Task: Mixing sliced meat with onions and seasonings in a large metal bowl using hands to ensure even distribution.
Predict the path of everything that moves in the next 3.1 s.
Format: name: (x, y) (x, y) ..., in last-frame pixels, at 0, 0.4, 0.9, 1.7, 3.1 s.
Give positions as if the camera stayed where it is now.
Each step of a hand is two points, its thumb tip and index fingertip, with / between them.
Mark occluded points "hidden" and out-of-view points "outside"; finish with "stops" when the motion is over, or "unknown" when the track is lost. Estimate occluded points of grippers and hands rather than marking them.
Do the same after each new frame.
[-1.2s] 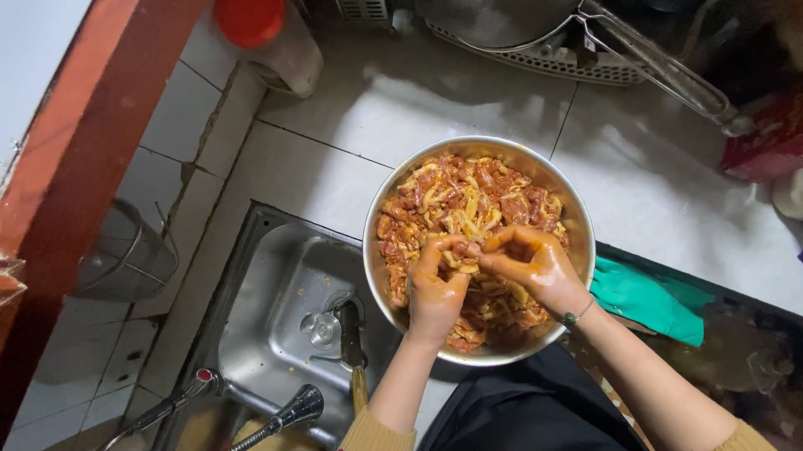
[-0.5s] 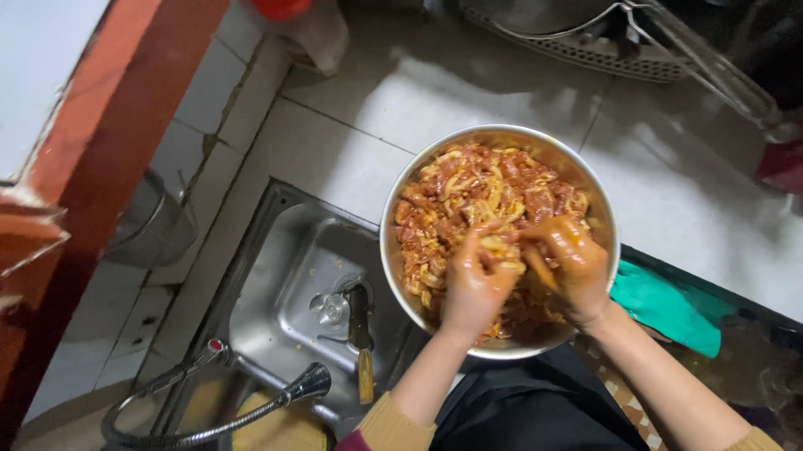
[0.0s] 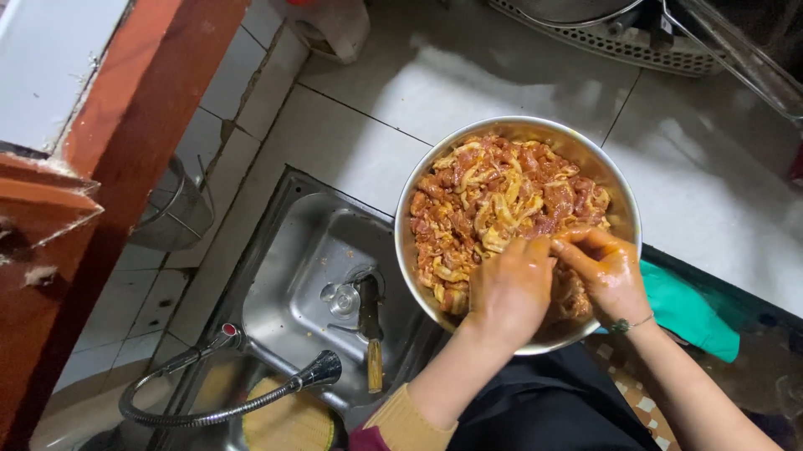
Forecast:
marinated sliced meat and onion mixture: (507, 222) (507, 222) (510, 230) (517, 234) (520, 231)
left hand: (547, 270)/(549, 250) (517, 273)/(515, 272) (385, 271)/(373, 242) (538, 279)/(545, 256) (437, 236)/(456, 221)
right hand: (556, 243)/(559, 241) (524, 268)/(514, 269) (504, 227)/(506, 210) (569, 236)/(573, 222) (597, 225)/(581, 201)

